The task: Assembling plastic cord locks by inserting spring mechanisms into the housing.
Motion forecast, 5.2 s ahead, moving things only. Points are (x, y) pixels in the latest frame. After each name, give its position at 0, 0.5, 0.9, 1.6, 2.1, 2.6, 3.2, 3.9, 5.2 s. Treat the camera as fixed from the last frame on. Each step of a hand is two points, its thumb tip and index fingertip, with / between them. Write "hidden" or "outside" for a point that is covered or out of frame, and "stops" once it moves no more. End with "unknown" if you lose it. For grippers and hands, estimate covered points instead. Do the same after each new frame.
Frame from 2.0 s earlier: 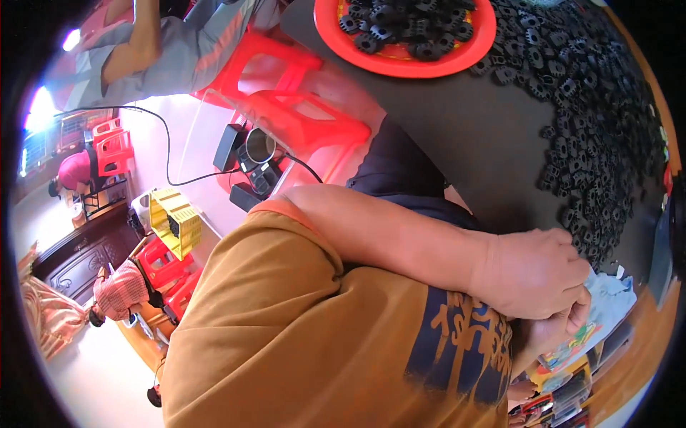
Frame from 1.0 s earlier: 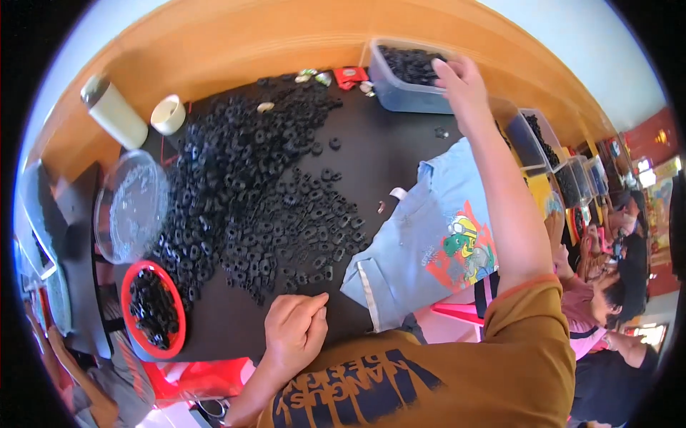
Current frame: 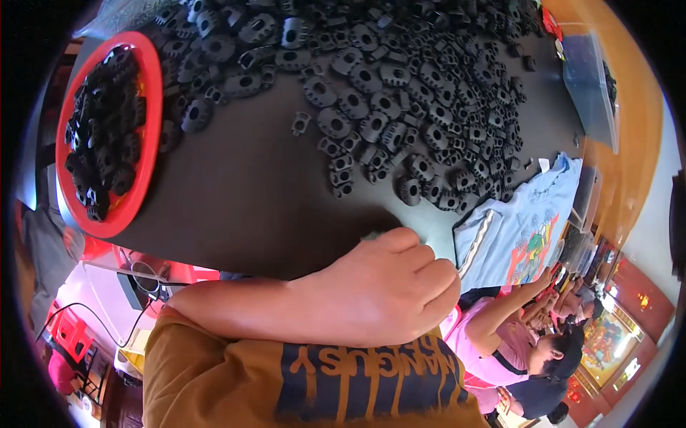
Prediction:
left hand: (421, 301)/(446, 277) (417, 310)/(437, 286) (417, 313)/(433, 291) (422, 309)/(439, 289) (422, 307)/(440, 285) (424, 305)/(441, 284) (317, 209)/(340, 179) (305, 137)/(304, 122) (317, 150)/(305, 138)
right hand: (469, 273)/(461, 277) (476, 279)/(467, 281) (488, 275)/(478, 274) (504, 288)/(493, 282) (527, 308)/(518, 297) (551, 316)/(545, 301) (523, 325)/(521, 323) unknown

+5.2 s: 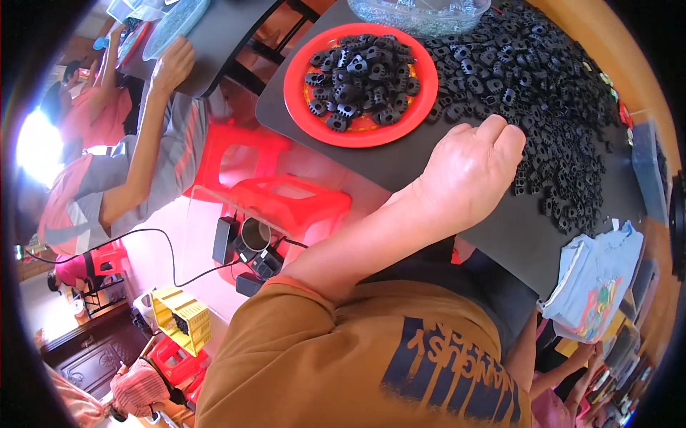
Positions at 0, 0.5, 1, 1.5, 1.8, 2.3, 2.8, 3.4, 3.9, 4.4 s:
black cord lock housing: hidden hidden hidden hidden hidden (548, 265) hidden hidden (575, 318) (561, 266)
left hand: (511, 160)/(511, 149) (511, 149)/(509, 138) (502, 153)/(506, 143) (499, 156)/(506, 146) (491, 156)/(494, 148) (504, 136)/(516, 149) (606, 258)/(603, 261) (592, 291)/(596, 290) (591, 262)/(595, 258) (543, 227)/(552, 221)
right hand: (537, 277)/(529, 277) (552, 279)/(546, 275) (542, 304)/(537, 299) (557, 267)/(568, 263) (536, 219)/(545, 202) (549, 274)/(545, 260) (551, 314)/(542, 315) (525, 322)/(512, 329) (588, 301)/(575, 278) (578, 259)/(566, 234)

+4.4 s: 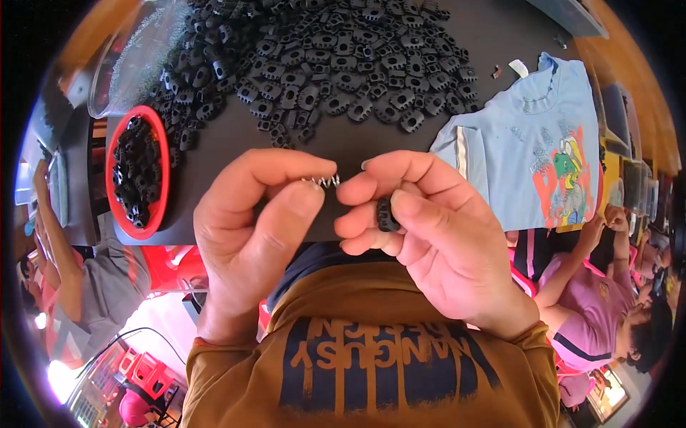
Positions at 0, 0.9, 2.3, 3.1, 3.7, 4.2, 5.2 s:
black cord lock housing: (386, 214) (388, 196) (393, 195) (396, 191) (384, 195) (389, 190) (365, 210)
small black cord lock plunger: hidden hidden hidden (327, 179) (346, 182) (357, 189) (354, 201)
small metal spring: (322, 181) (366, 211) (383, 191) (389, 189) (375, 194) (380, 188) hidden
left hand: (301, 190)/(315, 169) (351, 210)/(356, 186) (358, 215)/(374, 176) (336, 212)/(329, 135) (328, 192)/(345, 149) (346, 198)/(361, 170) (337, 204)/(346, 187)
right hand: (416, 184)/(373, 158) (382, 216)/(362, 160) (395, 215)/(402, 144) (402, 214)/(389, 185) (390, 215)/(377, 182) (392, 210)/(384, 179) (364, 226)/(362, 203)

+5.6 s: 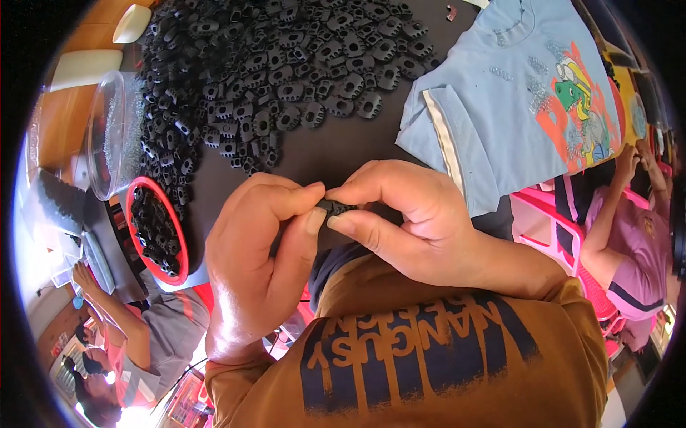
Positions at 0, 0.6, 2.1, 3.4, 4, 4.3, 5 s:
black cord lock housing: hidden hidden hidden (449, 156) (451, 144) (463, 161) (464, 203)
left hand: (307, 212)/(311, 197) (303, 222)/(309, 206) (355, 190)/(359, 167) (417, 170)/(430, 144) (422, 159)/(432, 141) (444, 134)/(461, 108) (505, 86)/(516, 74)

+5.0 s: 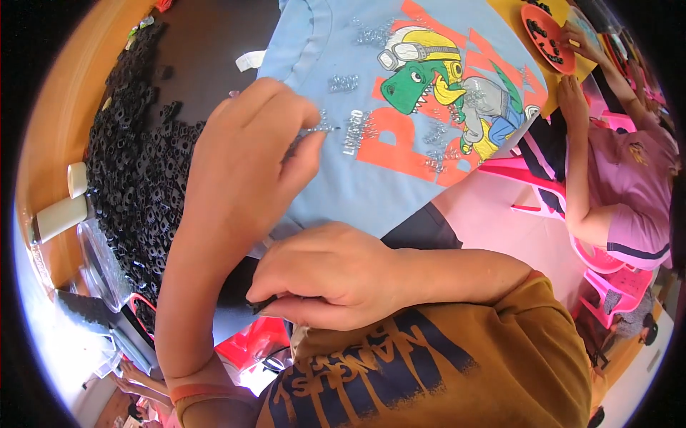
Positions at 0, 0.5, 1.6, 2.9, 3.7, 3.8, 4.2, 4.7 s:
black cord lock housing: (260, 306) hidden hidden (245, 231) (250, 228) (249, 233) (245, 242) (250, 247)
small metal spring: (319, 128) (238, 256) (242, 235) (225, 243) (249, 227) (248, 231) (245, 241) (249, 248)
small metal spring: hidden (225, 257) (236, 231) hidden hidden hidden hidden hidden
left hand: (308, 143)/(308, 124) (222, 274)/(226, 258) (233, 246)/(221, 242) (200, 245)/(214, 233) (258, 280)/(222, 255) (223, 285)/(200, 270) (197, 283)/(185, 279) (206, 285)/(193, 276)
right hand: (275, 313)/(261, 298) (285, 246)/(256, 228) (246, 250)/(249, 245) (255, 249)/(229, 201) (262, 249)/(242, 218) (262, 252)/(239, 227) (259, 258)/(233, 233) (262, 264)/(240, 241)

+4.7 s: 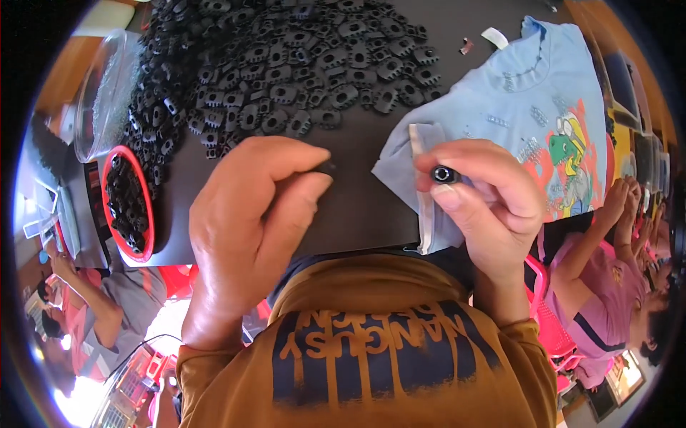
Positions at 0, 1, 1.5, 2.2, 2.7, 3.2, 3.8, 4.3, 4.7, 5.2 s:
black cord lock housing: (444, 174) (436, 182) (449, 171) (474, 162) (480, 161) (479, 152) hidden hidden hidden hidden
small black cord lock plunger: (325, 168) (427, 178) (440, 171) hidden hidden hidden hidden hidden hidden hidden
left hand: (312, 181)/(313, 158) (405, 177)/(425, 163) (411, 179)/(452, 149) (439, 172)/(481, 123) (446, 169)/(472, 125) (442, 181)/(465, 113) (433, 174)/(450, 143) (433, 164)/(451, 143) (420, 186)/(445, 154) (336, 150)/(346, 116)
right hand: (434, 198)/(441, 162) (429, 199)/(440, 180) (441, 189)/(448, 168) (478, 188)/(485, 161) (480, 184)/(486, 158) (496, 170)/(485, 147) unknown

